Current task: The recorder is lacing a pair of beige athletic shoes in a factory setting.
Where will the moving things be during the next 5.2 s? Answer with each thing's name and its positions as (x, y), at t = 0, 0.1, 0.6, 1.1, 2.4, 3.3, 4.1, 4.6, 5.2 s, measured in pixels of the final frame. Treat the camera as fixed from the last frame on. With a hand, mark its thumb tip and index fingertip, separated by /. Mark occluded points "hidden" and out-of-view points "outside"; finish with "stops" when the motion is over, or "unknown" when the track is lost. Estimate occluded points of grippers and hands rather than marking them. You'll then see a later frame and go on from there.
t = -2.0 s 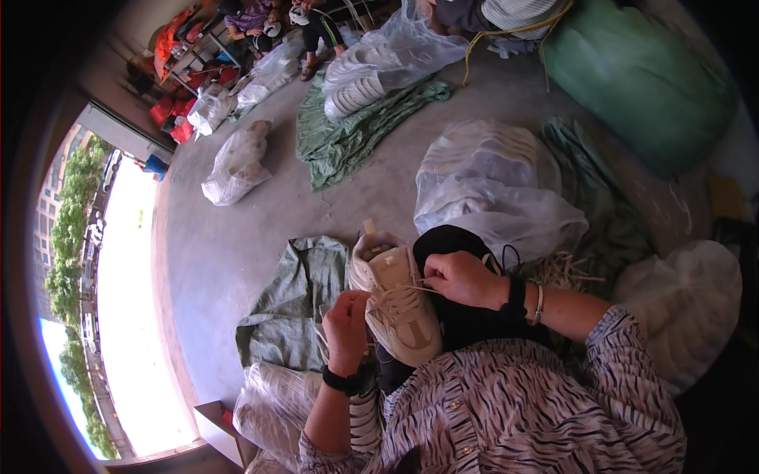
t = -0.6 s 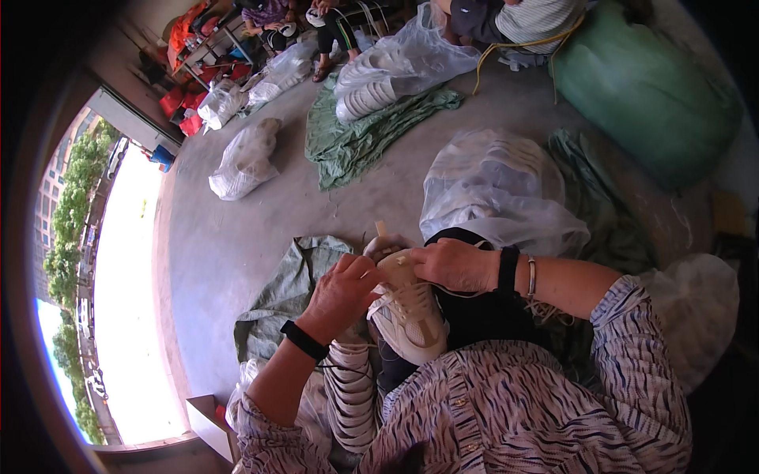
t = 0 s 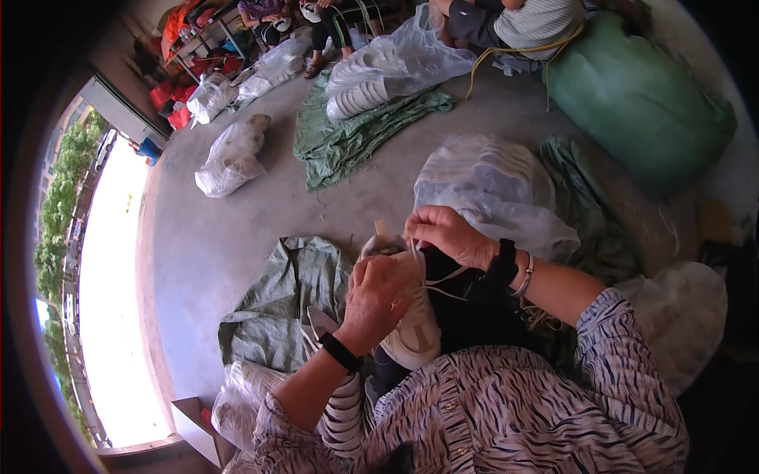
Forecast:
flat cream shoelace: (427, 280) (422, 267) (417, 263) (509, 207) (389, 309) (407, 275) (412, 274) (425, 257) (484, 239)
left hand: (401, 302)/(407, 284) (408, 302)/(412, 284) (418, 313)/(407, 305) (394, 281)/(393, 267) (375, 304)/(369, 287) (396, 296)/(391, 288) (385, 297)/(381, 291) (360, 279)/(359, 272) (387, 287)/(390, 280)
right hand: (410, 229)/(406, 234) (419, 192)/(414, 203) (429, 184)/(413, 189) (676, 90)/(644, 66) (388, 284)/(384, 278) (430, 268)/(431, 283) (438, 258)/(438, 273) (512, 184)/(511, 186) (648, 77)/(651, 85)

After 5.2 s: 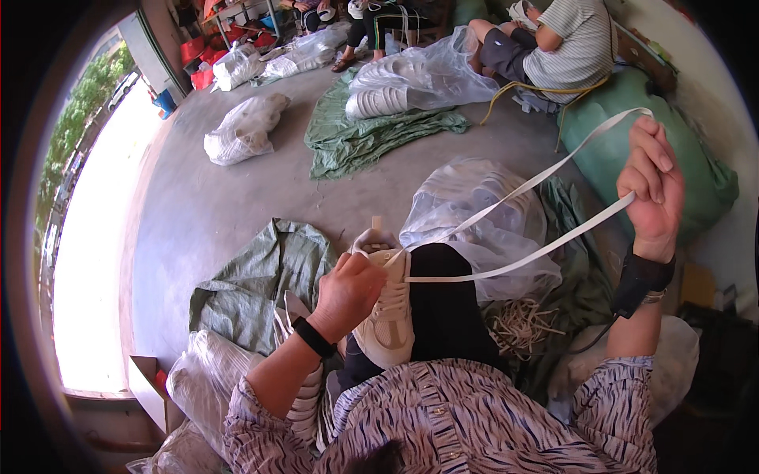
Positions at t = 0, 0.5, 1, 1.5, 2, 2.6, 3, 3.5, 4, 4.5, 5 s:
flat cream shoelace: (486, 243) (490, 224) (391, 280) (386, 284) (383, 285) (387, 286) (388, 286) (390, 287) (388, 293) stops
left hand: (377, 278)/(382, 272) (352, 221)/(366, 236) (190, 275)/(195, 266) (345, 270)/(350, 273) (352, 285)/(355, 289) (358, 283)/(360, 288) (360, 283)/(361, 291) (366, 276)/(361, 275) (367, 284)/(368, 275) (383, 276)/(381, 272) (387, 261)/(382, 261)
right hand: (660, 126)/(662, 132) (683, 152)/(676, 156) (562, 230)/(559, 230) (417, 275)/(417, 274) (414, 273)/(419, 273) (418, 278)/(415, 278) (418, 277)/(415, 276) (419, 274)/(415, 268) (412, 278)/(410, 275) (404, 274)/(402, 268) (402, 271)/(401, 266)

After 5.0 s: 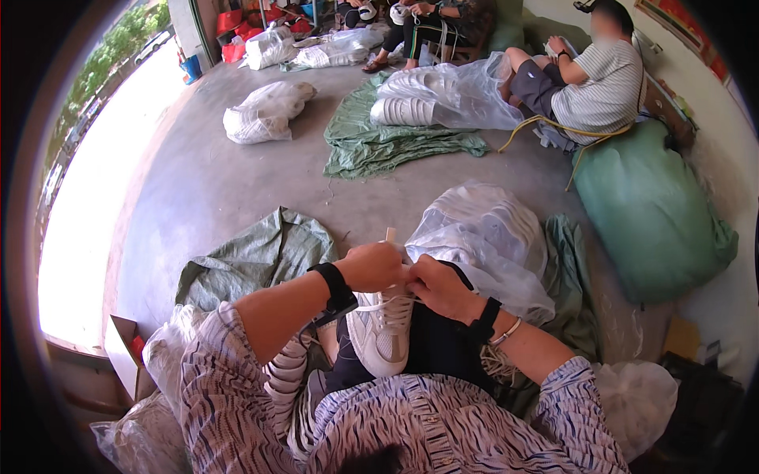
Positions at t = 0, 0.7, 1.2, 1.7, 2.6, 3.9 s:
flat cream shoelace: (391, 303) (399, 287) (415, 274) (391, 282) (388, 292) (387, 287)
left hand: (396, 271)/(391, 270) (405, 263)/(411, 257) (343, 231)/(356, 240) (247, 241)/(258, 235) (353, 286)/(354, 287) (362, 279)/(361, 281)
right hand: (410, 284)/(410, 279) (465, 246)/(444, 274) (579, 198)/(551, 202) (447, 258)/(440, 256) (423, 286)/(422, 285) (407, 275)/(409, 271)

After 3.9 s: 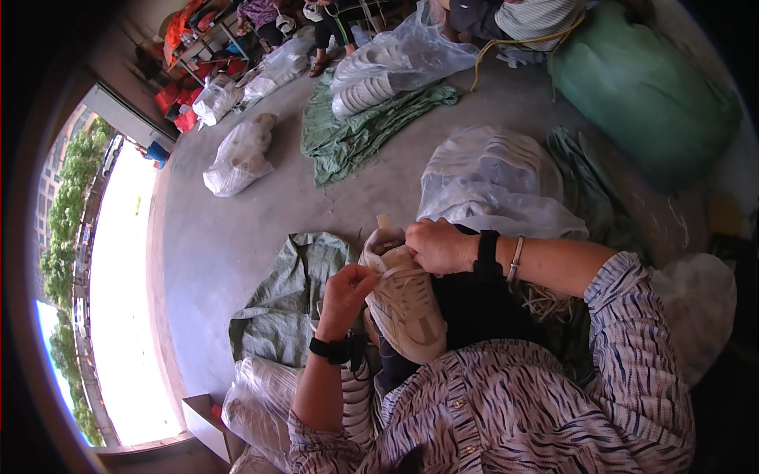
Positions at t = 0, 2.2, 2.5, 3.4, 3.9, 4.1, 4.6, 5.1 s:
beige sneaker upper: (403, 296) (404, 296) (402, 296) (364, 318) (319, 330) (359, 325) (348, 321) (224, 392)
flat cream shoelace: (401, 275) (407, 280) (405, 281) (357, 311) (287, 328) (339, 326) (381, 335) hidden
left hand: (373, 278)/(374, 279) (366, 293)/(372, 296) (365, 293)/(370, 295) (306, 282)/(317, 273) (288, 287)/(310, 279) (307, 284)/(323, 271) (259, 287)/(314, 280) (207, 406)/(209, 375)
right hand: (416, 255)/(417, 250) (433, 285)/(435, 268) (461, 263)/(466, 275) (394, 298)/(383, 292) (390, 294)/(380, 290) (376, 254)/(371, 255) (318, 294)/(297, 260) (369, 356)/(325, 340)

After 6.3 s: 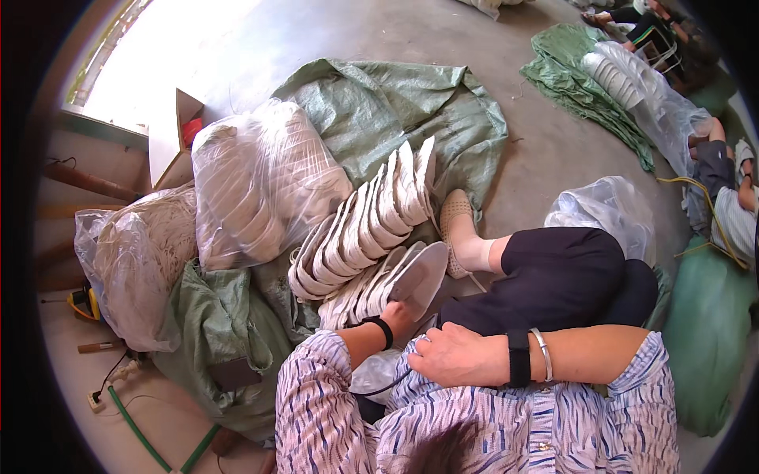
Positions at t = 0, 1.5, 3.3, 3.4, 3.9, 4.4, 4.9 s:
beige sneaker upper: (409, 282) hidden (430, 281) stops
flat beige shoelace: (474, 281) (474, 281) (436, 234) (434, 236) (502, 195) (531, 123) (514, 143)
left hand: (406, 324)/(405, 323) (750, 252)/(743, 251) (439, 203)/(446, 195) (430, 199)/(436, 189) (407, 60)/outside unknown
right hand: (434, 366)/(428, 358) (573, 369)/(562, 360) (582, 373)/(575, 371) (582, 373)/(575, 370) (595, 362)/(588, 345) (562, 352)/(546, 328) (587, 296)/(576, 315)

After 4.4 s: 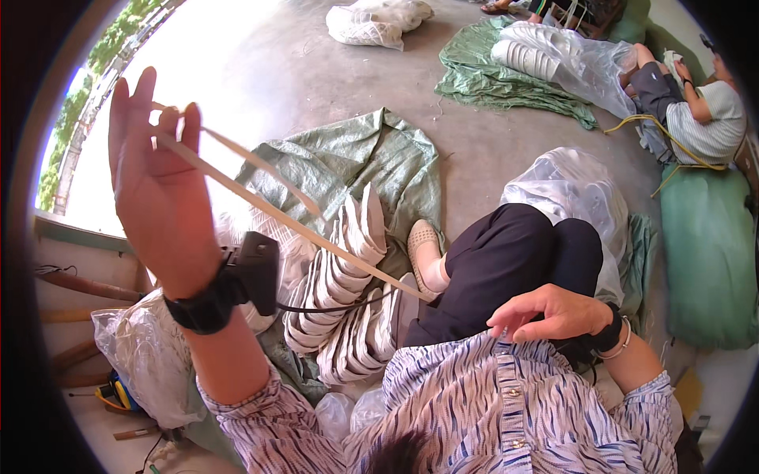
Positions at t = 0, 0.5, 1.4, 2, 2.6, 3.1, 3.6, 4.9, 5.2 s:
flat beige shoelace: (267, 207) (298, 205) (501, 328) (497, 339) hidden hidden hidden hidden hidden
clear plastic bag of shoe uppers: (569, 196) (569, 196) (569, 196) (598, 201) (566, 208) (593, 208) hidden (568, 213) (567, 218)
right hand: (512, 334)/(489, 317) (499, 276)/(501, 297) (568, 360)/(568, 357) (636, 189)/(653, 181) (551, 219)/(549, 227) (593, 208)/(580, 202) unknown

